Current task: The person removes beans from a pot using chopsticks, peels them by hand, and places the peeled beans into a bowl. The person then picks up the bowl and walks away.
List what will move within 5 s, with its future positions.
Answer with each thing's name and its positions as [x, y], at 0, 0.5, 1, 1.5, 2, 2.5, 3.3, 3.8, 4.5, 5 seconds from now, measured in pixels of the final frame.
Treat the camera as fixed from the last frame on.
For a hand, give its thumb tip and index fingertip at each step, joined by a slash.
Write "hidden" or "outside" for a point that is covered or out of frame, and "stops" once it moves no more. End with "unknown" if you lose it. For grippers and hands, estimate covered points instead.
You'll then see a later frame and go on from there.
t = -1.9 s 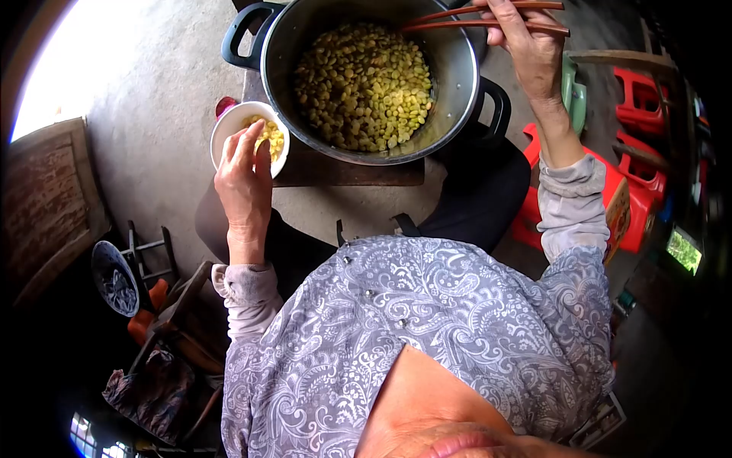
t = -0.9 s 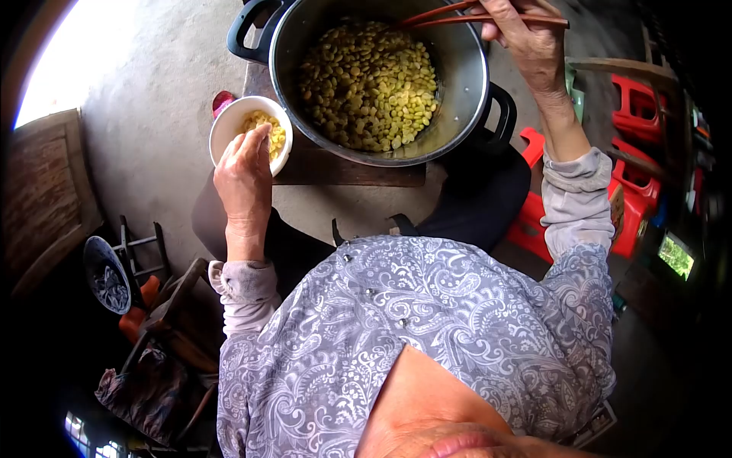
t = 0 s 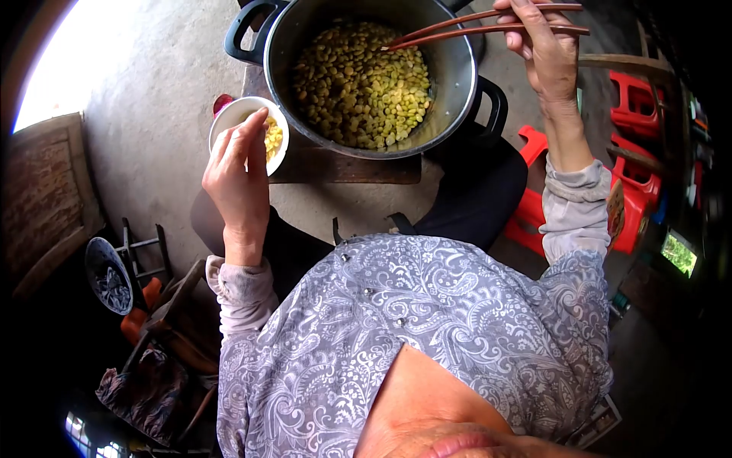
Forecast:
pair of reddish-brown chopsticks: [485, 23] [438, 57] [460, 54] [470, 51] [472, 51] [511, 70] [471, 44] [471, 35] [454, 58] [469, 67]
left hand: [261, 128]/[263, 108] [303, 121]/[312, 99] [257, 135]/[260, 123] [255, 135]/[256, 120] [251, 135]/[253, 112] [361, 120]/[375, 94] [251, 128]/[248, 116] [258, 135]/[259, 117] [287, 130]/[294, 105] [274, 144]/[278, 125]
right hand: outside/[506, 8] [516, 27]/[499, 38] [474, 19]/[466, 33] [488, 20]/[479, 33] [495, 18]/[484, 34] [600, 39]/[574, 47] [484, 17]/[476, 29] [488, 10]/[480, 21] [531, 26]/[515, 38] [460, 34]/[459, 48]

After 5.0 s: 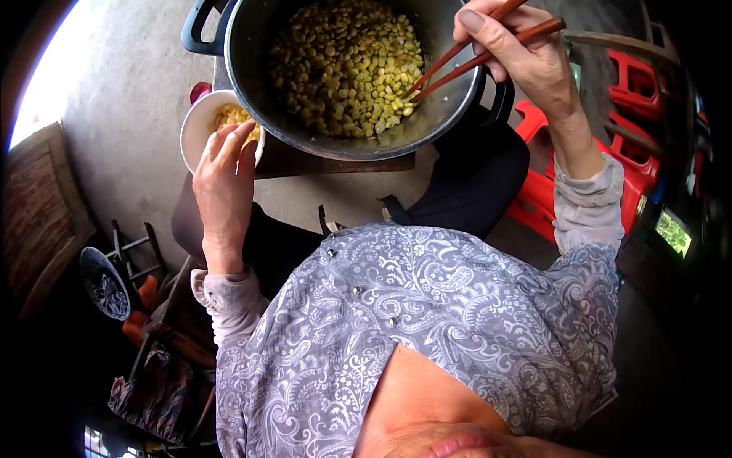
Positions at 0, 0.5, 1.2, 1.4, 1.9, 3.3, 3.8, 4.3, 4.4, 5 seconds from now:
pair of reddish-brown chopsticks: [476, 50] [484, 40] [494, 32] [484, 36] [503, 32] [474, 45] [459, 49] [449, 53] [456, 49] [482, 55]
pale yellow bean skin clump: hidden hidden hidden hidden hidden hidden hidden hidden [366, 119] [366, 88]
left hand: [249, 143]/[252, 122] [243, 139]/[242, 120] [244, 141]/[247, 121] [245, 140]/[248, 120] [236, 144]/[228, 118] [227, 140]/[225, 120] [230, 139]/[226, 121] [228, 140]/[223, 120] [222, 141]/[217, 118] [299, 135]/[307, 115]
right hand: [466, 10]/[464, 27] [491, 4]/[486, 25] outside/[498, 10] [481, 1]/[479, 19] outside/[514, 11] [492, 2]/[484, 22] [469, 9]/[463, 25] [460, 10]/[454, 26] [473, 4]/[466, 22] [537, 31]/[521, 32]

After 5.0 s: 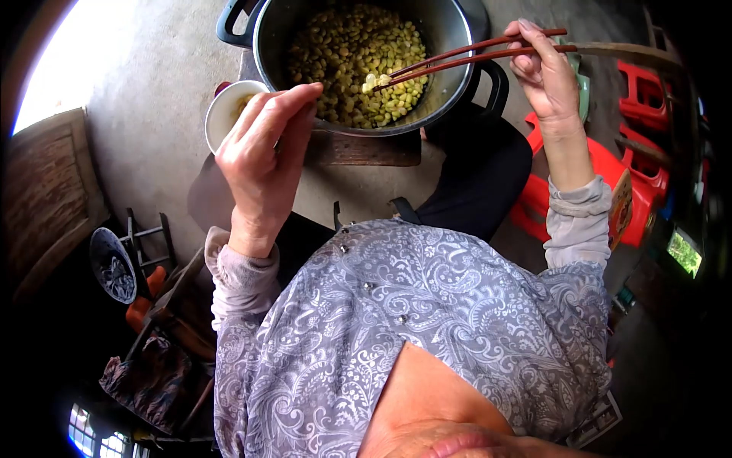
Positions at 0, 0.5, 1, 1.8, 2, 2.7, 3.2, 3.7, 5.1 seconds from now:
pair of reddish-brown chopsticks: [477, 52] [484, 54] [487, 51] [473, 38] [440, 40] [424, 38] [411, 41] [433, 27] [396, 35]
left hand: [310, 106]/[317, 87] [371, 92]/[388, 60] [378, 84]/[401, 64] [234, 104]/[232, 85] [254, 118]/[255, 103] [239, 117]/[237, 90] [241, 121]/[240, 95] [276, 110]/[276, 78] [243, 118]/[244, 96]
right hand: [524, 26]/[510, 29] [547, 35]/[529, 36] [539, 30]/[522, 30] [509, 3]/[491, 15] [448, 10]/[438, 23] [432, 7]/[424, 20] [403, 19]/[397, 30] outside/[459, 1] [390, 12]/[383, 24]

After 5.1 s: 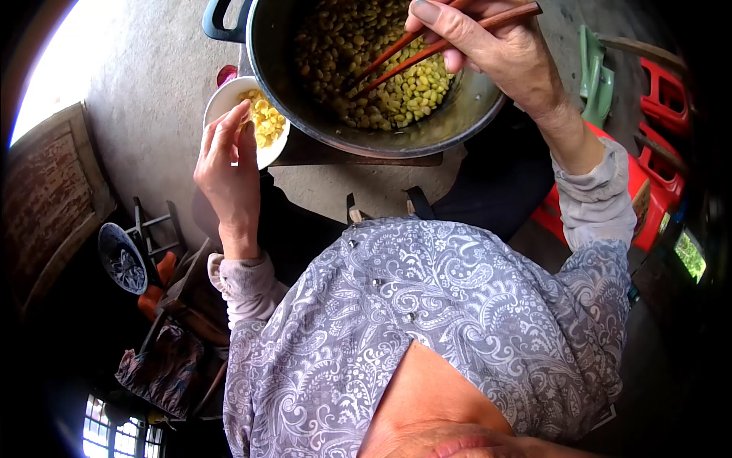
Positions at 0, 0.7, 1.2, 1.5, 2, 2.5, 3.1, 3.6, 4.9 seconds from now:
pair of reddish-brown chopsticks: [432, 37] [504, 43] [515, 48] [533, 47] [488, 34] [496, 29] [447, 50] [450, 36] [489, 45]
left hand: [244, 123]/[244, 99] [350, 116]/[372, 67] [375, 88]/[384, 61] [348, 75]/[353, 64] [331, 77]/[337, 68] [356, 79]/[374, 47] [261, 128]/[252, 105] [250, 122]/[248, 99] [233, 126]/[232, 101]
right hand: [425, 6]/[415, 19] [581, 12]/[561, 24] [591, 37]/[573, 46] [592, 29]/[571, 33] outside/[488, 12] [582, 16]/[563, 23] [433, 26]/[420, 34] [453, 12]/[442, 22] [502, 13]/[488, 23]

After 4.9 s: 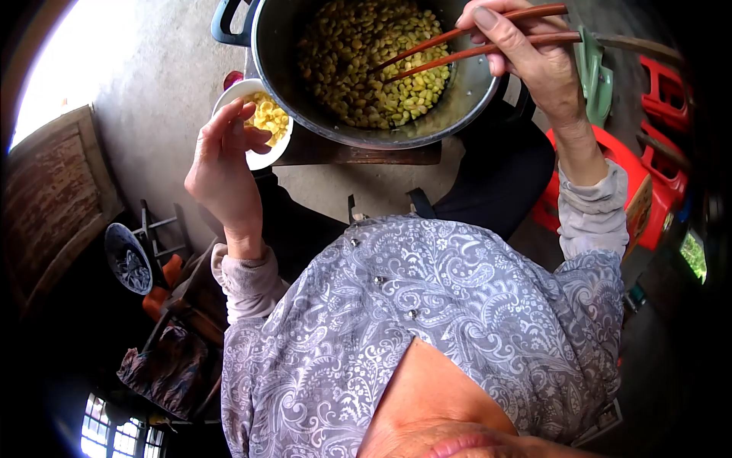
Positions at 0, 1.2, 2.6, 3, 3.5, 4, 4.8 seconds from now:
pair of reddish-brown chopsticks: [471, 40] [455, 56] [491, 35] [472, 40] [495, 32] [494, 29] [515, 27]
left hand: [239, 122]/[238, 99] [206, 132]/[204, 117] [236, 112]/[233, 94] [248, 117]/[248, 100] [256, 121]/[257, 111] [253, 124]/[253, 112] [239, 122]/[231, 95]
right hand: [481, 10]/[469, 20] [467, 21]/[455, 36] [583, 8]/[565, 14] [477, 10]/[471, 26] outside/[500, 14] outside/[501, 9] outside/[531, 8]

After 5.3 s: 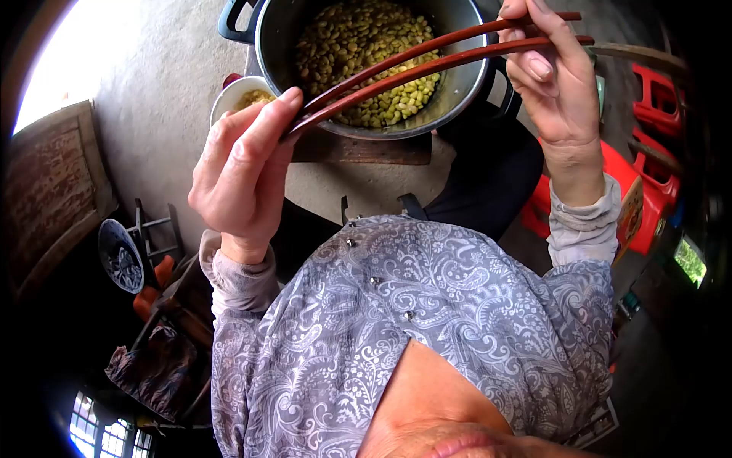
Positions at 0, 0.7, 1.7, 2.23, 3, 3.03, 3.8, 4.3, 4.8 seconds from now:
pair of reddish-brown chopsticks: [437, 54] [453, 35] [438, 45] [432, 44] [456, 36] [457, 36] [405, 43] [390, 28] [402, 21]
left hand: [295, 118]/[289, 89] [251, 120]/[252, 108] [246, 120]/[246, 106] [246, 118]/[244, 107] [313, 116]/[310, 80] [319, 113]/[319, 76] [266, 115]/[269, 97] [259, 117]/[261, 99] [253, 113]/[252, 94]
right hand: [546, 3]/[520, 17] [463, 1]/[454, 18] [439, 19]/[432, 30] [431, 18]/[425, 29] outside/[524, 6] outside/[526, 6] [396, 24]/[388, 36] [375, 14]/[372, 21] outside/[393, 1]

